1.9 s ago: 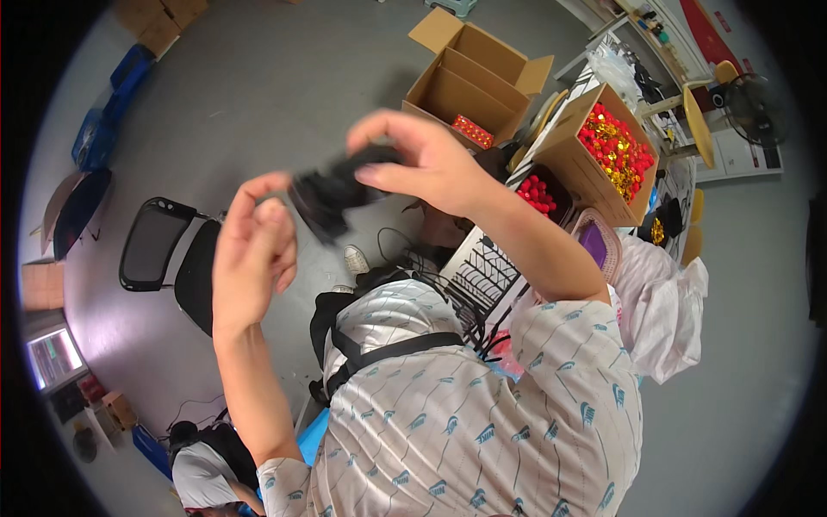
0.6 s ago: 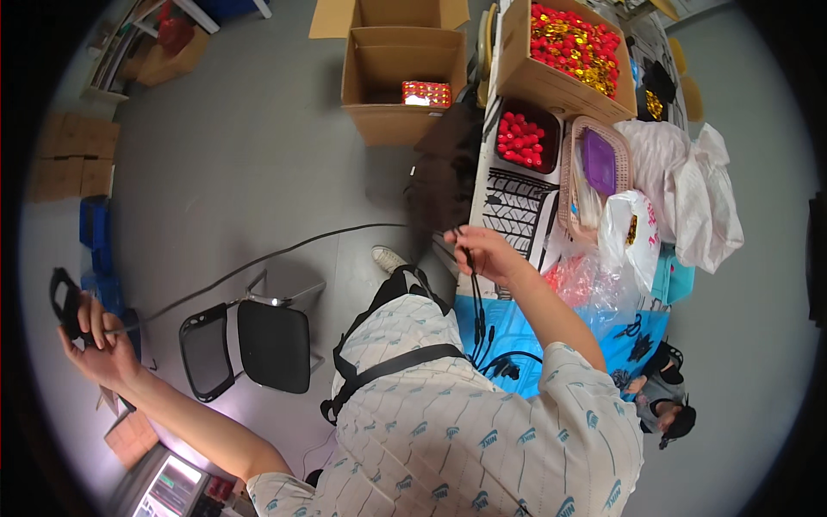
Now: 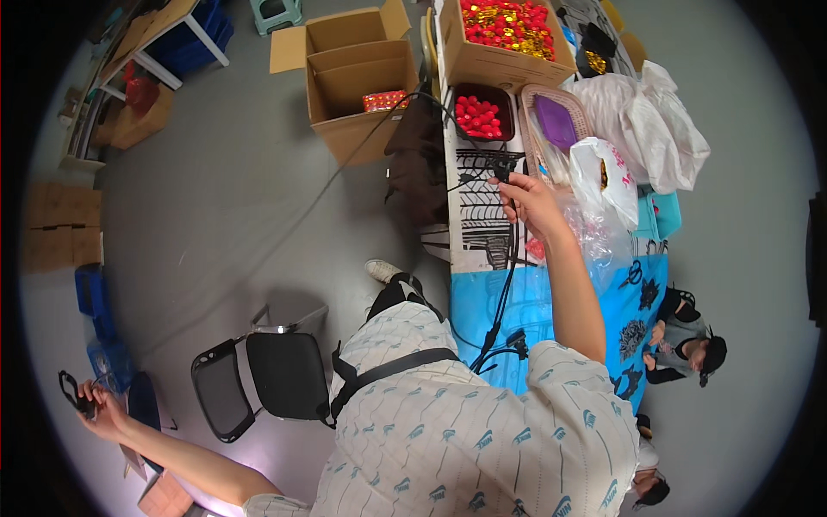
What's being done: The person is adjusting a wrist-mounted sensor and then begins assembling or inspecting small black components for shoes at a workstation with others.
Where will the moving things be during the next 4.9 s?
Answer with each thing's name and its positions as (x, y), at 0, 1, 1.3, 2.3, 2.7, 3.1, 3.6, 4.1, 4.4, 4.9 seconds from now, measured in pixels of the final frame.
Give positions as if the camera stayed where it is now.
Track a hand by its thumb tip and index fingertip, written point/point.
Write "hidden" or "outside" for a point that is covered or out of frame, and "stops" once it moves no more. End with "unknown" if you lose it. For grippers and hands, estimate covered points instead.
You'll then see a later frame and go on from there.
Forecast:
black wrist sensor with strap: (78, 396) hidden (160, 272) (251, 252) (252, 229) (286, 241) (261, 260) (228, 314) (233, 314) (260, 310)
right hand: (502, 182)/(496, 184) (515, 238)/(518, 244) (521, 240)/(520, 242) (523, 239)/(524, 245) (462, 241)/(468, 234) (312, 220)/(280, 203) (262, 237)/(240, 233) (233, 308)/(206, 307) (238, 323)/(203, 316) (253, 322)/(216, 316)

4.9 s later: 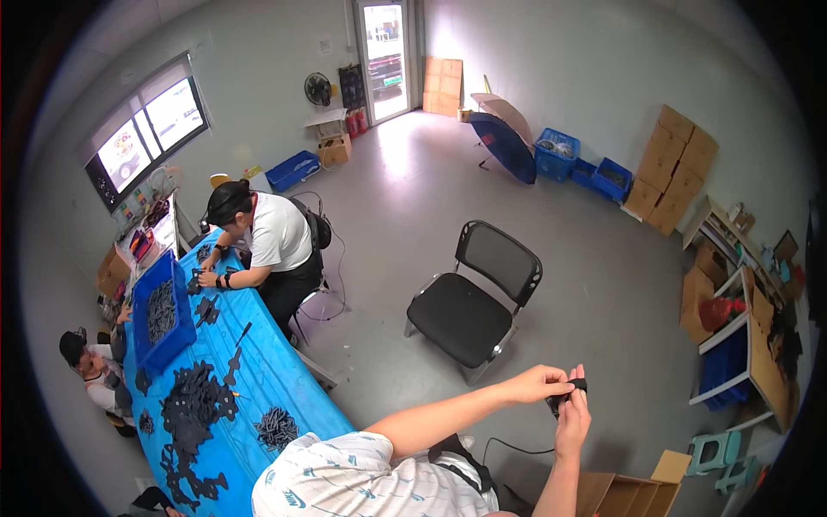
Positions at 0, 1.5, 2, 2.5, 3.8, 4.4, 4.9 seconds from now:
black wrist sensor with strap: (563, 396) (567, 392) (551, 406) (540, 413) hidden hidden hidden
black wrist sensor with strap: hidden hidden hidden hidden outside (333, 431) (263, 360)
left hand: (570, 386)/(564, 392) (561, 421)/(566, 403) (557, 421)/(551, 410) (544, 419)/(538, 411) outside (361, 453)/(366, 453) (302, 391)/(319, 387)
right hand: (563, 386)/(583, 359) (612, 305)/(608, 298) (617, 332)/(612, 328) (580, 342)/(577, 339) (602, 426)/(597, 430) (459, 328)/(455, 333) (330, 311)/(333, 303)

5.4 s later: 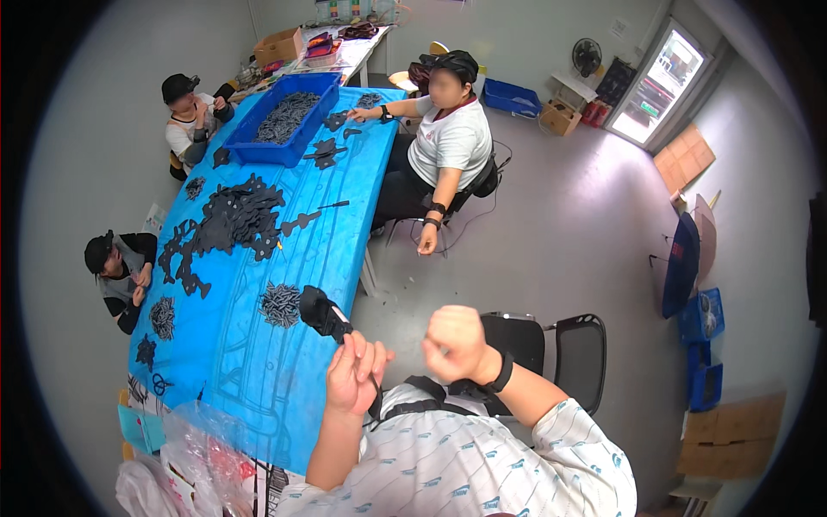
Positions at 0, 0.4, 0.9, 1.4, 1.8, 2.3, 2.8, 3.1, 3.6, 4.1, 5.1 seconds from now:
black wrist sensor with strap: (322, 313) (325, 320) (377, 336) (388, 356) (385, 351) (387, 343) (396, 367) (382, 372) (398, 362) (394, 364) (379, 345)
left hand: (348, 331)/(361, 357) (343, 342)/(349, 368) (366, 363)/(366, 382) (379, 376)/(377, 391) (378, 373)/(377, 383) (324, 490)/(303, 456) (397, 375)/(401, 345) (380, 369)/(383, 355) (386, 365)/(383, 348) (368, 355)/(373, 328) (378, 361)/(390, 339)
right hand: (425, 347)/(439, 348) (455, 294)/(427, 314) (491, 314)/(443, 297) (397, 372)/(402, 353) (397, 360)/(402, 353) (411, 350)/(407, 341) (411, 367)/(407, 357) (401, 388)/(399, 367) (401, 350)/(403, 342) (400, 376)/(410, 363) (386, 373)/(387, 361)

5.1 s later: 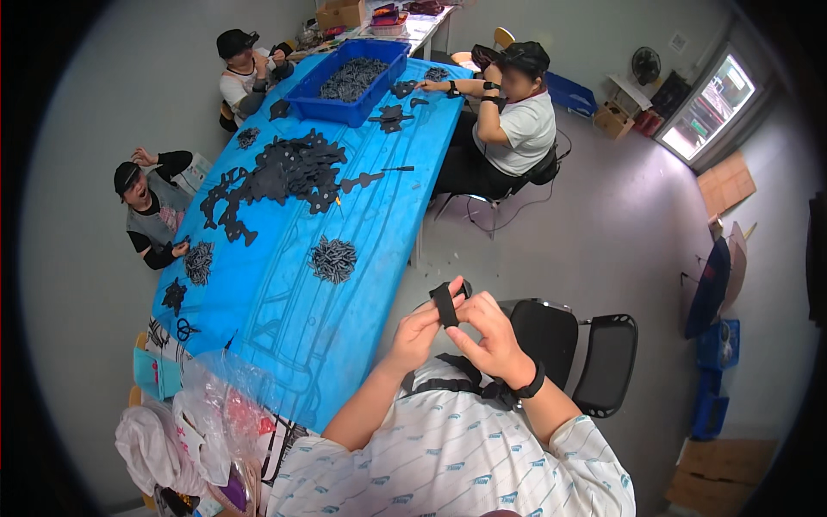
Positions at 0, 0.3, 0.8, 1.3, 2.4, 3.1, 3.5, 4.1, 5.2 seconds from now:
black wrist sensor with strap: (448, 302) (436, 288) (441, 295) (445, 278) (425, 275) (434, 303) (449, 317) (450, 301) (425, 278)
left hand: (443, 319)/(459, 299) (443, 299)/(448, 273) (443, 308)/(455, 289) (439, 281)/(452, 255) (429, 299)/(423, 282) (432, 296)/(425, 288) (428, 321)/(438, 303) (440, 276)/(443, 255) (430, 275)/(435, 235)
right hand: (454, 330)/(457, 319) (454, 327)/(454, 301) (449, 322)/(453, 316) (442, 305)/(456, 293) (445, 299)/(454, 279) (445, 321)/(451, 298) (459, 330)/(463, 299) (456, 314)/(466, 295) (426, 318)/(438, 306)

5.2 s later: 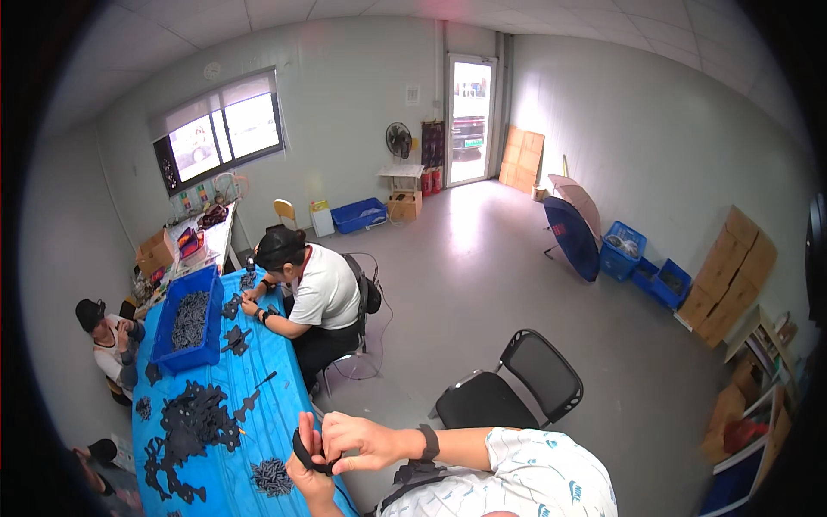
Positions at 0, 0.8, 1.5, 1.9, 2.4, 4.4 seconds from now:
black wrist sensor with strap: (317, 451) (288, 465) (290, 499) (298, 487) (304, 500) hidden
left hand: (315, 447)/(302, 419) (220, 401)/(190, 377) (214, 429)/(213, 425) (213, 407)/(216, 400) (230, 416)/(239, 410) outside
right hand: (339, 475)/(343, 463) (301, 471)/(305, 462) (299, 502)/(302, 488) (304, 487)/(306, 482) (316, 504)/(311, 492) (438, 398)/(436, 403)

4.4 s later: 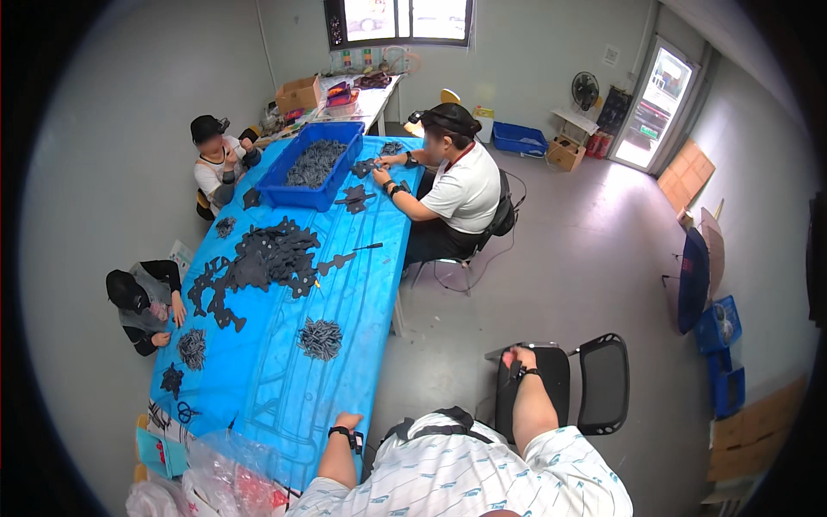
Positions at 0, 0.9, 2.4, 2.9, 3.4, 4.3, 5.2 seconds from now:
left hand: (363, 416)/(353, 423) (370, 370)/(372, 372) (384, 428)/(378, 433) (413, 492)/(416, 494) (419, 489)/(424, 489) (392, 465)/(393, 462) (405, 345)/(407, 344)
right hand: (512, 345)/(508, 348) (516, 331)/(516, 332) (518, 375)/(524, 373) (511, 433)/(518, 436) (536, 427)/(542, 430) (458, 215)/(463, 195) (587, 121)/(618, 112)

